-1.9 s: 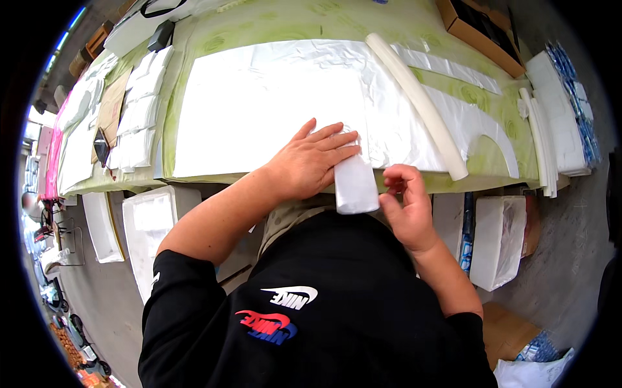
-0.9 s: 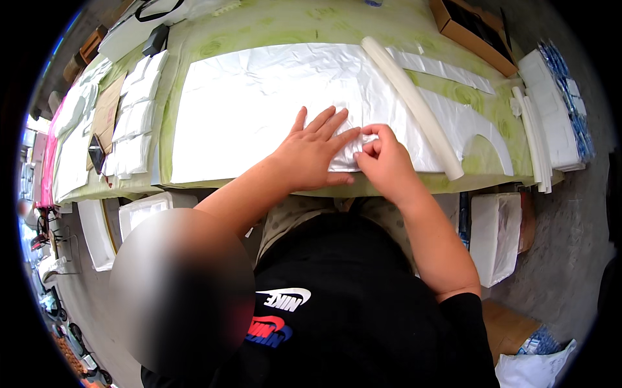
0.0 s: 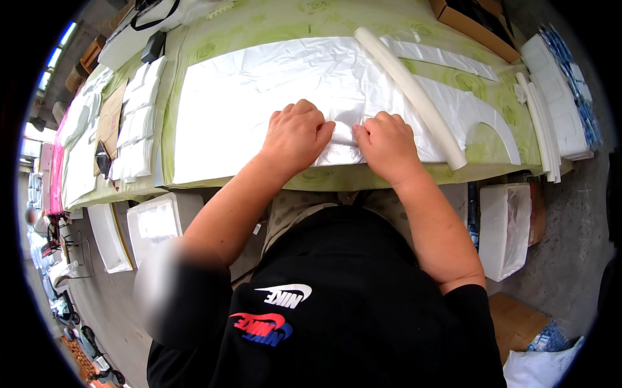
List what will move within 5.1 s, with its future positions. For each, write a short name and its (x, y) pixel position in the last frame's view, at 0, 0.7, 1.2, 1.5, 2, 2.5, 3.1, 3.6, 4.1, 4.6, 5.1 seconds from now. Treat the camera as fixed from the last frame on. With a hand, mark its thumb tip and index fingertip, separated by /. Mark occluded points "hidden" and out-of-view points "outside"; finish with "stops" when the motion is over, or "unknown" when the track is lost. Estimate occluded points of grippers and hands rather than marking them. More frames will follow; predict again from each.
white foam tube: (415, 93) (415, 93) (415, 93) (415, 93) (415, 93) (415, 93) (387, 113) (387, 122) (387, 122) (387, 122) (380, 120)
white plastic apron: (343, 136) (345, 125) (329, 197) (232, 162) (137, 94) (135, 91) hidden hidden hidden hidden hidden
white plastic apron: (309, 91) (309, 91) (309, 91) (309, 91) (309, 91) (309, 91) (309, 91) (385, 110) (385, 105) (294, 117) (308, 107)
left hand: (330, 127)/(321, 123) (334, 198)/(336, 186) (321, 186)/(327, 185) (214, 155)/(209, 138) (130, 92)/(122, 95) (147, 88)/(142, 82) (383, 130)/(397, 115) (433, 162)/(443, 146) (443, 110)/(437, 106) (239, 86)/(227, 71) (361, 130)/(362, 97)
right hand: (357, 130)/(366, 137) (356, 135)/(357, 114) (341, 175)/(338, 164) (352, 169)/(351, 160) (352, 187)/(350, 180) (395, 156)/(396, 146) (387, 178)/(402, 147) (438, 156)/(451, 137) (427, 177)/(436, 147) (420, 187)/(424, 176) (409, 187)/(412, 172)

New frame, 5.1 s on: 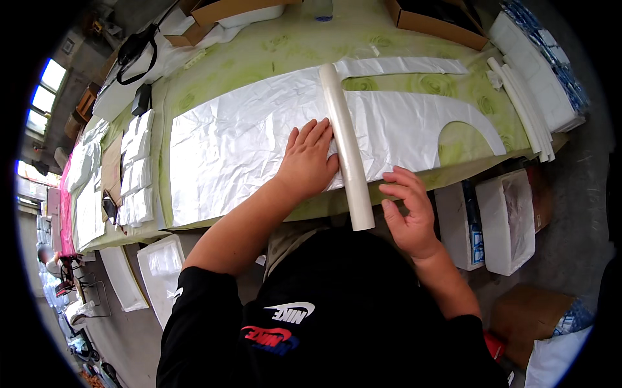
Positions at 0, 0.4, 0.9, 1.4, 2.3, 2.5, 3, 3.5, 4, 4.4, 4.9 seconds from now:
white foam tube: (347, 144) (336, 137) (316, 147) (315, 146) (315, 147) (303, 149) (285, 155) (258, 159) (205, 170) (185, 171) (208, 153)
white plastic apron: (287, 141) (286, 140) (285, 143) (295, 144) (293, 139) (285, 137) (273, 139) (264, 147) (221, 156) (192, 154) (212, 135)
left hand: (333, 155)/(330, 124) (336, 140)/(344, 109) (326, 171)/(326, 142) (325, 170)/(324, 144) (317, 167)/(314, 145) (285, 165)/(288, 151) (271, 149)/(281, 136) (246, 147)/(249, 134) (220, 166)/(211, 152) (202, 159)/(175, 142) (199, 132)/(206, 130)
right hand: (383, 203)/(382, 189) (339, 214)/(333, 196) (344, 144)/(340, 118) (446, 82)/(465, 80) (327, 169)/(318, 141) (306, 192)/(296, 169) (276, 202)/(274, 196) (256, 224)/(249, 222) (292, 240)/(286, 236) (300, 240)/(294, 236) (296, 231)/(289, 196)

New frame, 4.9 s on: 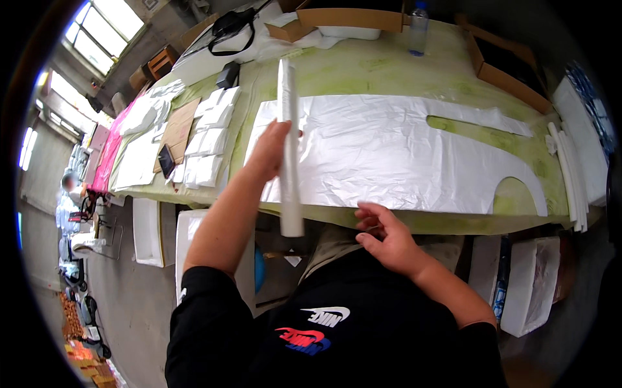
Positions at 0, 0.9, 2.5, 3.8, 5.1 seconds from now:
white foam tube: (289, 145) (399, 178) (439, 141) stops
white plastic apron: (289, 131) (374, 124) (377, 184) (396, 168) (387, 202)
left hand: (288, 124)/(293, 124) (364, 100)/(354, 89) (401, 189)/(384, 149) (381, 190)/(382, 158) (365, 216)/(393, 190)
right hand: (360, 237)/(362, 205) (421, 264)/(422, 236) (363, 243)/(366, 248) (399, 179)/(400, 178) (397, 230)/(398, 218)

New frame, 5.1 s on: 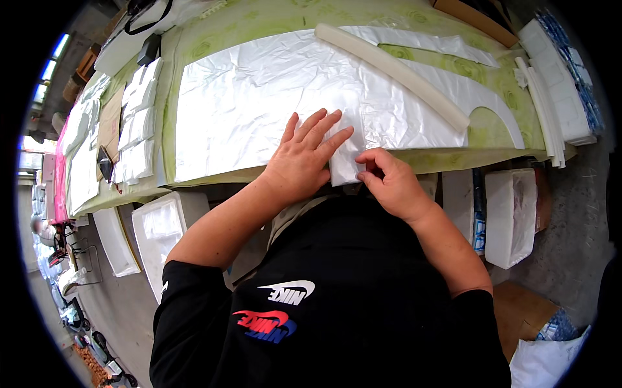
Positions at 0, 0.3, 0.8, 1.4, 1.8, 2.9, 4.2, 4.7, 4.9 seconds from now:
white foam tube: (397, 72) (397, 72) (397, 72) (397, 72) (397, 72) (397, 72) (383, 104) (374, 105) (374, 105)
white plastic apron: (344, 145) (346, 144) (346, 131) (348, 124) (347, 119) (180, 156) hidden hidden hidden
white plastic apron: (311, 92) (311, 92) (311, 92) (311, 92) (311, 92) (311, 92) (311, 92) (391, 97) (399, 98)
left hand: (321, 165)/(349, 131) (321, 162)/(348, 135) (326, 135)/(324, 131) (348, 143)/(349, 107) (338, 193)/(333, 176) (164, 166)/(165, 158) (312, 137)/(317, 126) (439, 140)/(436, 120) (435, 134)/(428, 123)
right hand: (361, 175)/(360, 161) (372, 173)/(368, 159) (358, 140)/(364, 136) (362, 129)/(367, 115) (354, 127)/(359, 108) (337, 168)/(335, 162) (390, 165)/(402, 132) (415, 177)/(415, 165) (417, 182)/(415, 172)

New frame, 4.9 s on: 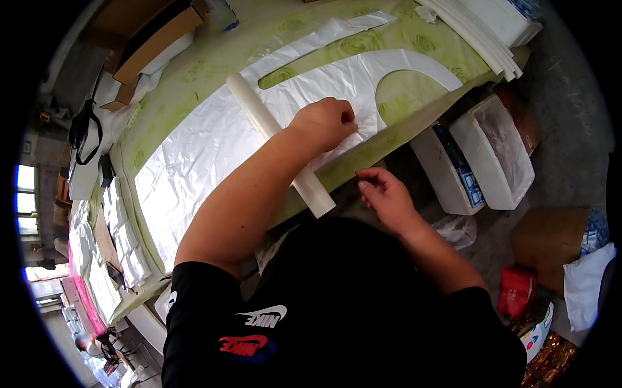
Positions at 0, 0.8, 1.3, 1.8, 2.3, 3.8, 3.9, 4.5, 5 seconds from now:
white foam tube: (279, 142) (279, 142) (279, 142) (279, 142) (274, 144) (220, 181) (216, 186) (196, 202) (169, 220)
white plastic apron: (282, 131) (306, 116) (253, 125) (235, 156) (237, 155) (220, 168) (218, 171) (202, 186) (176, 204)
left hand: (354, 131)/(345, 122) (341, 86)/(325, 79) (194, 95)/(192, 80) (205, 158)/(193, 142) (277, 164)/(262, 135) (208, 195)/(211, 172) (221, 190)/(230, 171) (198, 216)/(185, 199) (163, 234)/(151, 209)
right hand: (359, 186)/(355, 177) (357, 79)/(338, 53) (375, 68)/(375, 45) (374, 67)/(372, 54) (303, 191)/(291, 179) (226, 218)/(215, 207) (224, 222)/(214, 214) (234, 268)/(228, 265) (259, 253)/(250, 250)

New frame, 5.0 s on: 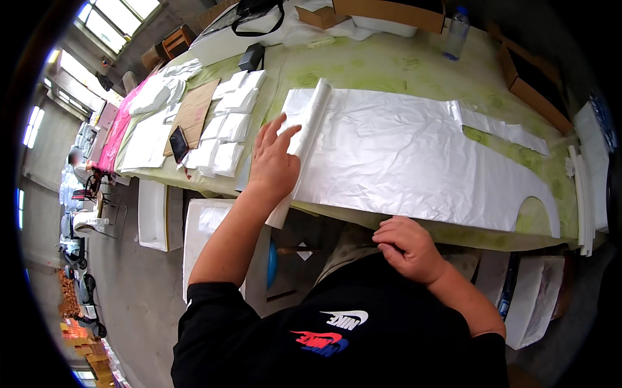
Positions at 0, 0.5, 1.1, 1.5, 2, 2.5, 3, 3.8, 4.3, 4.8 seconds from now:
white foam tube: (302, 151) (267, 139) (399, 164) (423, 188) (473, 226) (462, 199) (475, 196) (500, 196) stops
white plastic apron: (305, 143) (271, 129) (400, 143) (400, 128) (398, 158) (395, 183) (408, 184) (421, 188) (426, 187) (421, 203)
left hand: (289, 158)/(299, 128) (279, 140)/(259, 115) (414, 146)/(385, 116) (401, 102)/(386, 86) (406, 143)/(410, 124) (405, 203)/(406, 173) (423, 223)/(418, 177) (452, 178)/(438, 138) (460, 175)/(444, 130) (463, 169)/(446, 125)
right hand: (380, 248)/(378, 241) (388, 249)/(386, 243) (389, 232)/(406, 196) (435, 281)/(441, 243) (473, 311)/(483, 271) (471, 266)/(486, 233) (473, 262)/(491, 232) (431, 229)/(412, 226) (418, 224)/(409, 233) (414, 230)/(408, 237)

